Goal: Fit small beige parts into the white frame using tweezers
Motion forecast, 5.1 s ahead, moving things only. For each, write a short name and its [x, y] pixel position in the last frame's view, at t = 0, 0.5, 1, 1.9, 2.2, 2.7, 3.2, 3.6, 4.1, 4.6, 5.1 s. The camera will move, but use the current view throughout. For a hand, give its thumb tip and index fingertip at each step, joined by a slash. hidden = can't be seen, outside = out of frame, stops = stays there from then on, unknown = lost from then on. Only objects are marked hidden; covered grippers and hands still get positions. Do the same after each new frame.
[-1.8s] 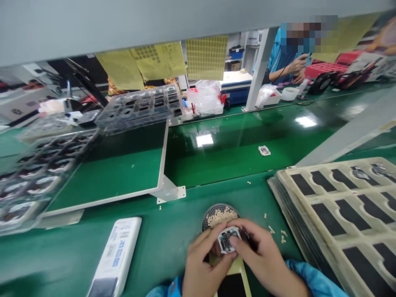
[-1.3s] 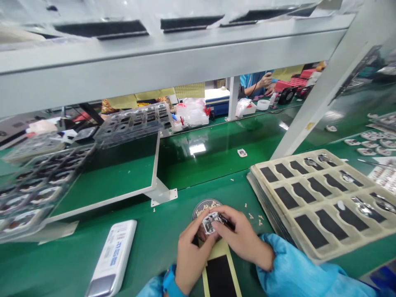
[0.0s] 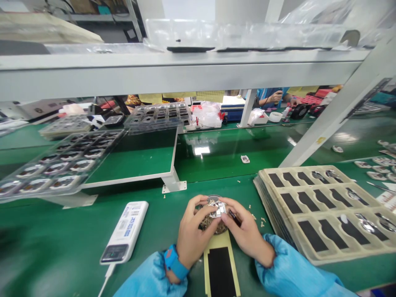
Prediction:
white plastic frame with circuit board: [217, 209] [217, 210] [216, 209] [216, 208] [216, 207] [217, 208] [218, 209] [206, 202] [202, 183] [197, 165] [197, 165]
white plastic frame: [245, 159] [245, 159] [245, 159] [245, 159] [245, 159] [245, 159] [245, 159] [245, 159] [245, 159] [231, 183] [206, 225]
left hand: [215, 217]/[217, 209] [215, 217]/[217, 208] [215, 218]/[217, 210] [216, 219]/[220, 215] [216, 218]/[218, 214] [215, 218]/[222, 212] [215, 222]/[222, 217] [213, 210]/[211, 196] [226, 169]/[224, 157] [228, 172]/[229, 163] [207, 211]/[203, 211]
right hand: [223, 213]/[218, 200] [224, 214]/[218, 200] [224, 214]/[218, 200] [223, 215]/[219, 201] [223, 214]/[219, 200] [225, 215]/[220, 201] [227, 216]/[221, 201] [227, 210]/[225, 195] [231, 209]/[230, 224] [232, 207]/[226, 222] [221, 221]/[222, 218]

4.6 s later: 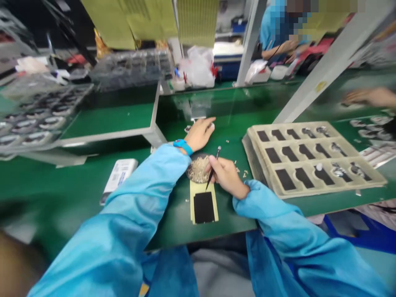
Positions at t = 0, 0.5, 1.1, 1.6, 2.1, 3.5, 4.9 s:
white plastic frame: [188, 130] [169, 171] [152, 170] [157, 181] [157, 181] [157, 179] [149, 177]
black tweezers: [213, 168] [207, 164] [201, 176] [198, 179] [205, 171] stops
left hand: [213, 129]/[215, 120] [186, 161]/[185, 163] [188, 173]/[185, 168] [189, 179]/[188, 176] [190, 177]/[188, 175] [189, 178]/[188, 173] [182, 169]/[185, 165]
right hand: [210, 157]/[206, 171] [198, 168]/[202, 168] [194, 182]/[194, 180] [192, 187]/[192, 186] [198, 176]/[195, 174] [196, 177]/[193, 174] [198, 174]/[197, 172]

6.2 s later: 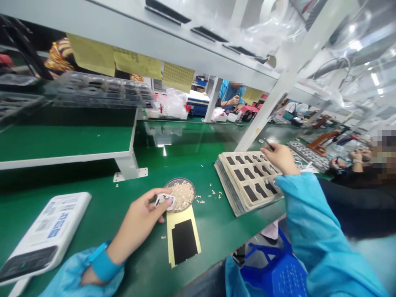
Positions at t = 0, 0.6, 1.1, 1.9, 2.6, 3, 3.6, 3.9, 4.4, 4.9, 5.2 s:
white plastic frame: [165, 201] [167, 201] [165, 203] [168, 199] [173, 197] [175, 196] [178, 198] [177, 199] [176, 197] [176, 200] [174, 202]
black tweezers: [269, 144] [262, 153] [223, 166] [186, 190] [190, 186] [190, 188] [190, 190] [189, 191] [188, 188] [192, 189] [192, 194]
small black and silver circuit board: [256, 158] [241, 161] [216, 165] [170, 198] [174, 197] [176, 196] [179, 200] [177, 201] [176, 199] [177, 201] [175, 202]
left hand: [175, 197]/[170, 192] [175, 194]/[170, 193] [173, 194]/[170, 198] [165, 192]/[172, 190] [175, 201]/[175, 187] [178, 202]/[177, 187] [178, 203]/[181, 192] [177, 203]/[180, 196] [177, 200]/[179, 193] [174, 202]/[178, 194] [173, 202]/[178, 196]
right hand: [262, 151]/[264, 152] [257, 160]/[261, 159] [215, 172]/[219, 170] [174, 198]/[178, 205] [179, 195]/[182, 194] [178, 198]/[180, 189] [175, 201]/[179, 200] [176, 199]/[178, 200] [174, 197]/[176, 196] [184, 192]/[179, 192] [180, 199]/[180, 199]

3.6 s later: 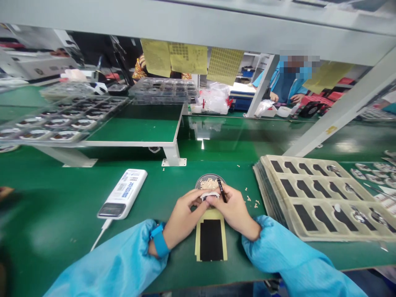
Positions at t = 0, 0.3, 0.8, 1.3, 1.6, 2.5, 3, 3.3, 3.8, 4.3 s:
left hand: [209, 200]/[213, 190] [207, 200]/[212, 193] [209, 197]/[211, 190] [205, 198]/[210, 191] [204, 198]/[209, 193] stops
right hand: [207, 198]/[210, 197] [207, 196]/[210, 197] [206, 193]/[208, 193] [216, 191]/[211, 189] [211, 197]/[211, 197] [216, 189]/[215, 191] [217, 187]/[217, 186] [217, 190]/[213, 189] [215, 192]/[212, 193] [214, 193]/[212, 193]

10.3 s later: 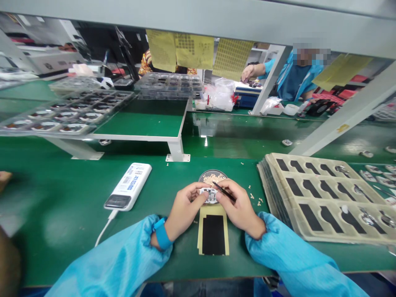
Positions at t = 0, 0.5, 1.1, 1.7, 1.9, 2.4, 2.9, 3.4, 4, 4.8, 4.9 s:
right hand: [217, 194]/[216, 189] [217, 192]/[216, 191] [217, 194]/[216, 195] [216, 198]/[218, 199] [216, 199]/[218, 200] [217, 197]/[218, 198] [214, 196]/[212, 197] [218, 192]/[218, 186] [214, 197]/[214, 188] stops

